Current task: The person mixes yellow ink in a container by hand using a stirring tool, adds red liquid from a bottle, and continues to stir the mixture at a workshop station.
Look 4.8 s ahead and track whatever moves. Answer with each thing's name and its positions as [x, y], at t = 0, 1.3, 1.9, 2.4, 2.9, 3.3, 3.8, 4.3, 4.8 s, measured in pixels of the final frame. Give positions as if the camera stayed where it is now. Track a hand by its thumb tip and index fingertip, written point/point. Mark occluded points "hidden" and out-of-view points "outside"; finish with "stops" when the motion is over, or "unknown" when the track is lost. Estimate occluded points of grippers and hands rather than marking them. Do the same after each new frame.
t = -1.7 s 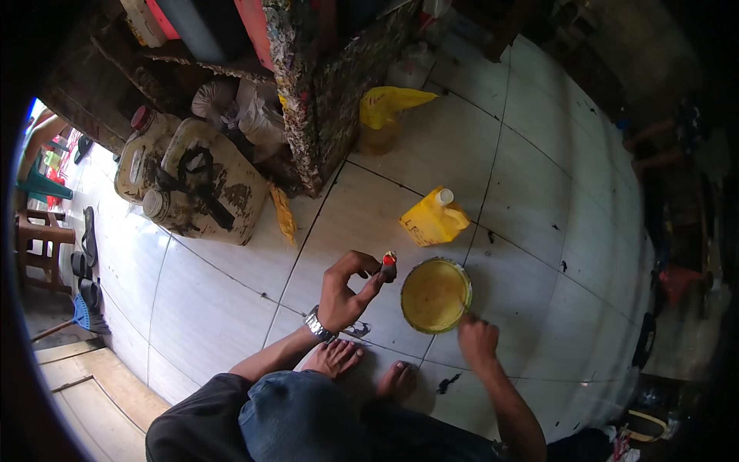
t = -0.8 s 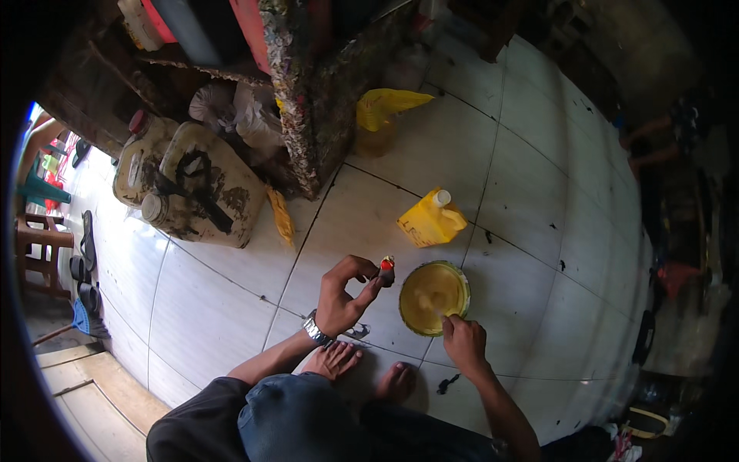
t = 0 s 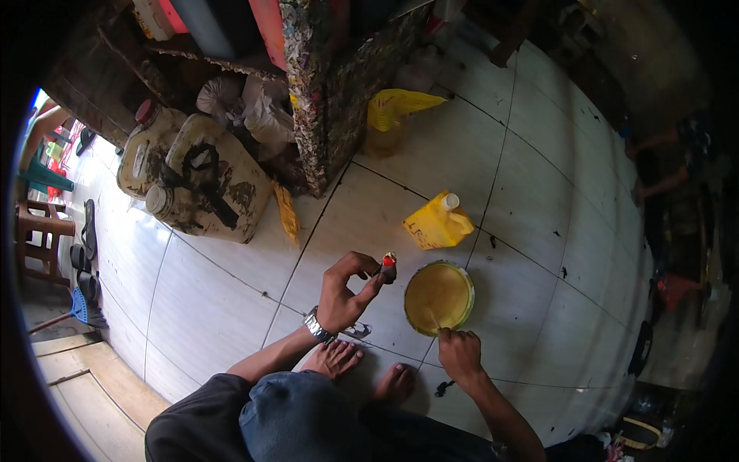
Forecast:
small dark bottle with red tip: [388, 270] [392, 362] [397, 361] [404, 361] [404, 347] [405, 351] [402, 360] [396, 369] [402, 379]
metal stirring spoon: [435, 321] [432, 329] [469, 310] [455, 342] [456, 318] [474, 324] [473, 330] [463, 316] [428, 350]
round green tub of yellow ink: [439, 298] [440, 305] [445, 306] [448, 314] [447, 315] [449, 316] [447, 320] [440, 325] [447, 329]
left hand: [382, 279]/[376, 271] [384, 366]/[390, 361] [386, 362]/[393, 359] [395, 363]/[400, 358] [395, 350]/[400, 344] [395, 351]/[400, 348] [392, 360]/[399, 358] [384, 372]/[391, 368] [389, 379]/[396, 378]
right hand: [450, 336]/[450, 334] [441, 340]/[443, 347] [461, 328]/[463, 332] [454, 355]/[454, 360] [461, 334]/[462, 338] [468, 342]/[470, 341] [471, 345]/[473, 350] [474, 333]/[474, 325] [438, 360]/[428, 366]

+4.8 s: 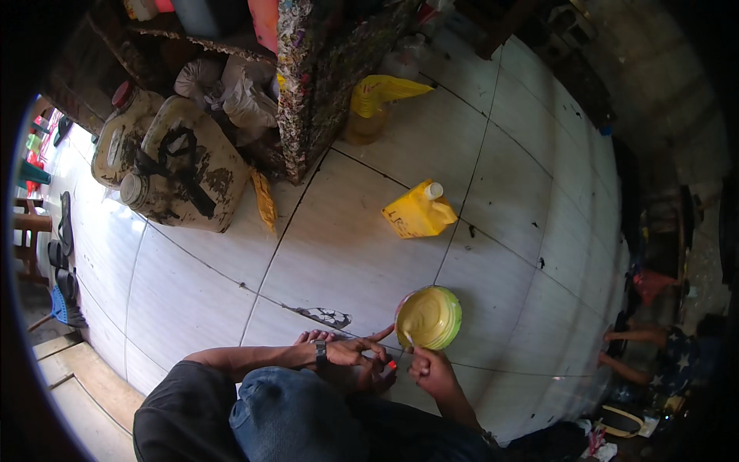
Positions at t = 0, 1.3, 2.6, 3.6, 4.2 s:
metal stirring spoon: [410, 340] [425, 337] [444, 327] [455, 322] [456, 333]
right hand: [420, 350]/[411, 356] [435, 352]/[437, 354] [436, 351]/[437, 345] [464, 341]/[463, 334] [447, 349]/[448, 350]

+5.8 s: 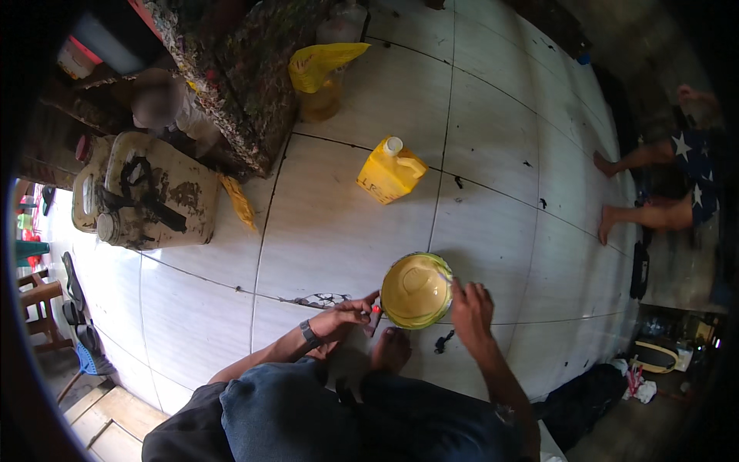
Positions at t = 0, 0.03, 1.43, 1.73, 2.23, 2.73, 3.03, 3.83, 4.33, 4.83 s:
small dark bottle with red tip: [374, 318] [375, 321] [380, 330] [380, 329] [376, 313] [402, 285] [408, 290] hidden hidden hidden
metal stirring spoon: [445, 276] [447, 276] [448, 293] [439, 306] [441, 303] [436, 313] [439, 315] [430, 321] stops
left hand: [365, 321]/[370, 318] [365, 325]/[370, 322] [370, 330]/[376, 327] [373, 330]/[378, 329] [370, 315]/[373, 313] [389, 293]/[402, 283] [394, 301]/[413, 286] [239, 212]/[242, 214] [252, 199]/[249, 208] [246, 204]/[248, 206]
right hand: [454, 303]/[454, 289] [461, 299]/[462, 284] [446, 310]/[449, 315] [438, 318]/[442, 322] [447, 320]/[451, 320] [447, 333]/[450, 332] [449, 334]/[452, 332] [375, 246]/[364, 219] [280, 138]/[269, 113] [514, 298]/[514, 288]

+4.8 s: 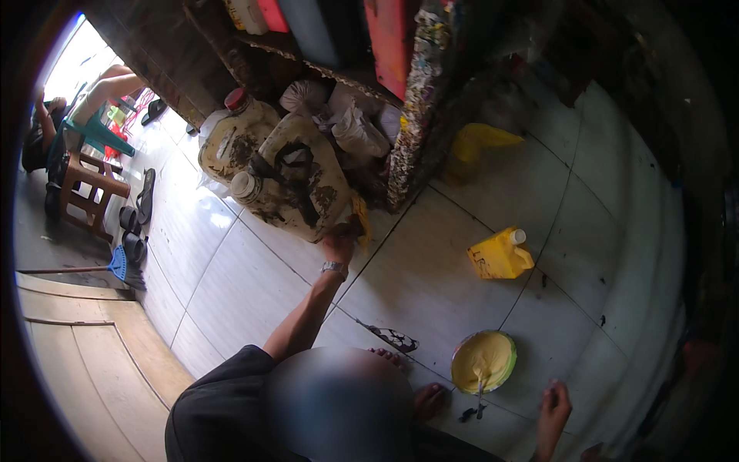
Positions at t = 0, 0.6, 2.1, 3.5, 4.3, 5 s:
metal stirring spoon: [480, 388] [480, 388] [483, 385] [496, 381] [501, 373] [501, 373]
small yellow plastic jug: [499, 255] [499, 255] [499, 255] [499, 255] [546, 271] [535, 363]
white screw cap: [518, 237] [518, 237] [518, 237] [518, 237] [518, 283] [515, 321]
left hand: [356, 226]/[356, 228] [350, 237]/[345, 232] [346, 230]/[342, 228] [443, 328]/[450, 356] [539, 263]/[538, 246] [506, 325]/[514, 314]
right hand: [548, 392]/[551, 385] [504, 407]/[500, 408] [479, 400]/[485, 400] [494, 399]/[490, 400] [533, 285]/[558, 264] [533, 385]/[543, 359]

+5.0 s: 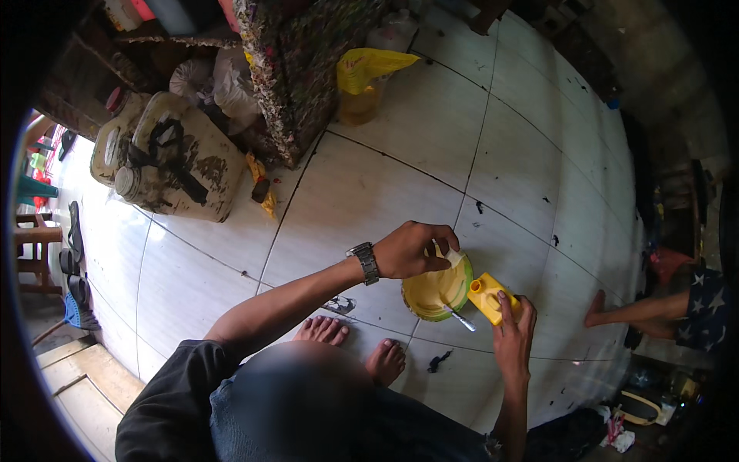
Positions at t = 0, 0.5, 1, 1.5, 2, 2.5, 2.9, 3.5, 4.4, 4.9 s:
small yellow plastic jug: [493, 299] [492, 299] [495, 299] [499, 300] [501, 300] [471, 206] [371, 169] [373, 181] [373, 205] [519, 40]
white screw cap: [454, 258] [456, 268] [457, 268] [466, 269] [487, 281] hidden hidden hidden hidden [583, 1]
left hand: [447, 263]/[453, 250] [451, 275]/[461, 259] [451, 275]/[461, 258] [455, 275]/[468, 259] [482, 291]/[488, 276] [453, 199]/[460, 179] [358, 148]/[359, 134] [365, 163]/[367, 145] [373, 167]/[384, 159] outside
right hand: [498, 323]/[501, 294] [498, 322]/[494, 296] [503, 323]/[496, 296] [502, 325]/[514, 295] [500, 326]/[520, 293] [474, 230]/[495, 190] [372, 181]/[395, 151] [368, 194]/[392, 163] [374, 213]/[391, 186] [556, 46]/[579, 46]

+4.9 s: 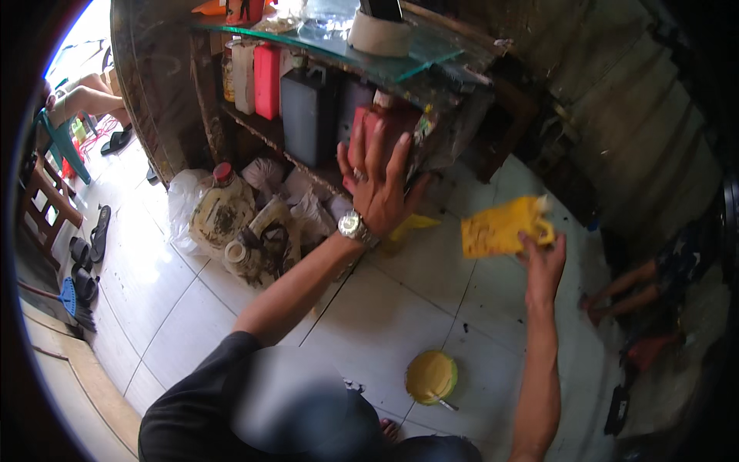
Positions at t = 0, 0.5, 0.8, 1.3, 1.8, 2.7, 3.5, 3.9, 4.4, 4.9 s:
metal stirring spoon: [442, 402] [442, 402] [442, 402] [438, 399] [455, 391] [439, 391] [453, 391] [446, 392] [450, 392] [438, 392]
left hand: [421, 177]/[404, 136] [408, 188]/[406, 159] [404, 185]/[397, 156] [397, 188]/[386, 152] [413, 350]/[418, 346] [428, 339]/[429, 354] [412, 403]/[418, 362] stops
right hand: [523, 233]/[540, 225] [467, 96]/[475, 104] [459, 105]/[464, 107] [442, 410]/[451, 416] [448, 404]/[449, 405] [439, 401]/[440, 404] [442, 406]/[439, 412] [446, 403]/[442, 409] [449, 402]/[447, 408] [440, 401]/[441, 406]

